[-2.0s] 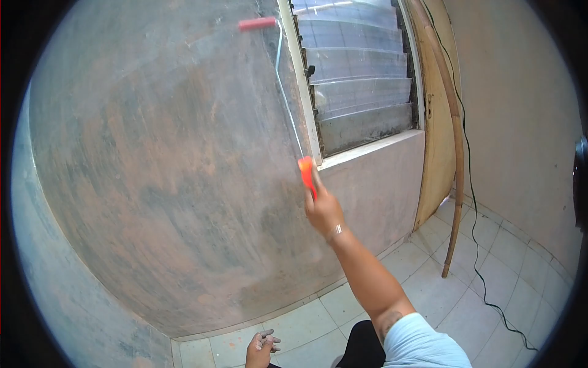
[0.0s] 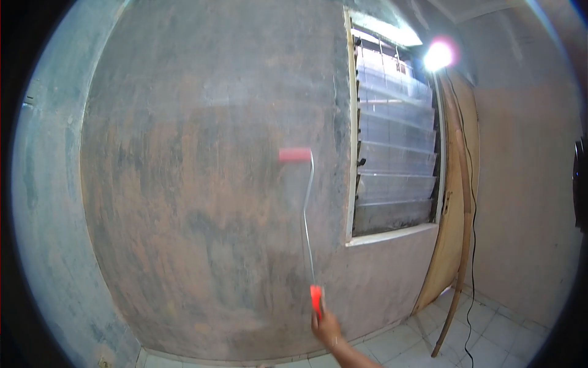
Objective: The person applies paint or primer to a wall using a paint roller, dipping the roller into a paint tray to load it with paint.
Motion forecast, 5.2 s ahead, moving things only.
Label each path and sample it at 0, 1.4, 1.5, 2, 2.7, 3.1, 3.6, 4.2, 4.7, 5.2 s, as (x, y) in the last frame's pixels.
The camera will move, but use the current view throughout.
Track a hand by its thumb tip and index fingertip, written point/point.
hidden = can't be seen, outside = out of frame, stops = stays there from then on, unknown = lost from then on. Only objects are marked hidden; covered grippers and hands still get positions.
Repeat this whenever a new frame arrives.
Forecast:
pink paint roller with orange handle: hidden (263, 237) (262, 201) (268, 300) (280, 283) (274, 227) (214, 331) (175, 340) outside outside

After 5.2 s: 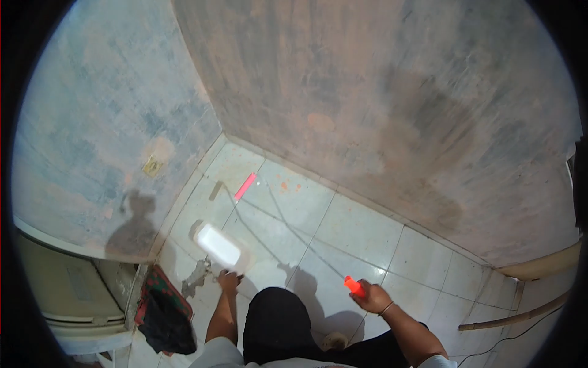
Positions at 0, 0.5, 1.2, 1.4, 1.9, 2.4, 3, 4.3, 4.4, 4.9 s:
pink paint roller with orange handle: (296, 230) (302, 260) (293, 265) (287, 260) (299, 264) (302, 264) (285, 262) (309, 269) (313, 270) (328, 271)
white plastic paint tray: (221, 247) (252, 242) stops
left hand: (235, 274)/(231, 269) (274, 267)/(267, 266) (257, 276)/(257, 275) (256, 271)/(252, 266) (264, 267)/(253, 258) (267, 265)/(254, 257) (268, 269)/(254, 261) (268, 265)/(255, 258) stops
right hand: (351, 296)/(358, 287) (364, 304)/(365, 288) (347, 302)/(342, 283) (339, 295)/(334, 277) (353, 299)/(349, 280) (358, 298)/(353, 280) (338, 295)/(333, 280) (368, 305)/(362, 288) (373, 306)/(368, 289) (396, 306)/(388, 286)

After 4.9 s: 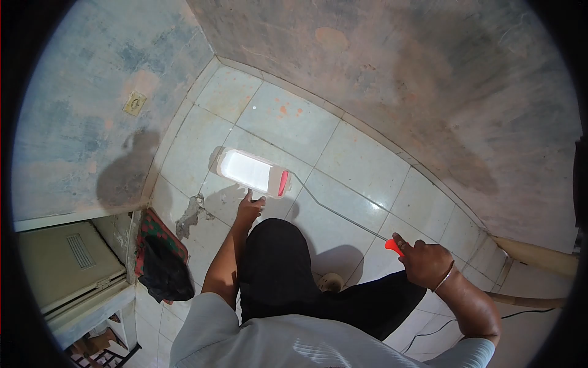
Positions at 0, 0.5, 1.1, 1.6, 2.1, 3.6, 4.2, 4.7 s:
pink paint roller with orange handle: (333, 212) (335, 215) (318, 212) hidden hidden outside outside hidden
left hand: (264, 198)/(250, 190) (263, 198)/(251, 191) (250, 223)/(242, 230) (225, 276)/(218, 257) (156, 220)/(157, 201) (166, 44)/(181, 42) (144, 49)/(156, 60) (123, 8)/(133, 18)
right hand: (403, 262)/(398, 237) (408, 269)/(403, 244) (389, 276)/(385, 261) outside/(515, 327) unknown

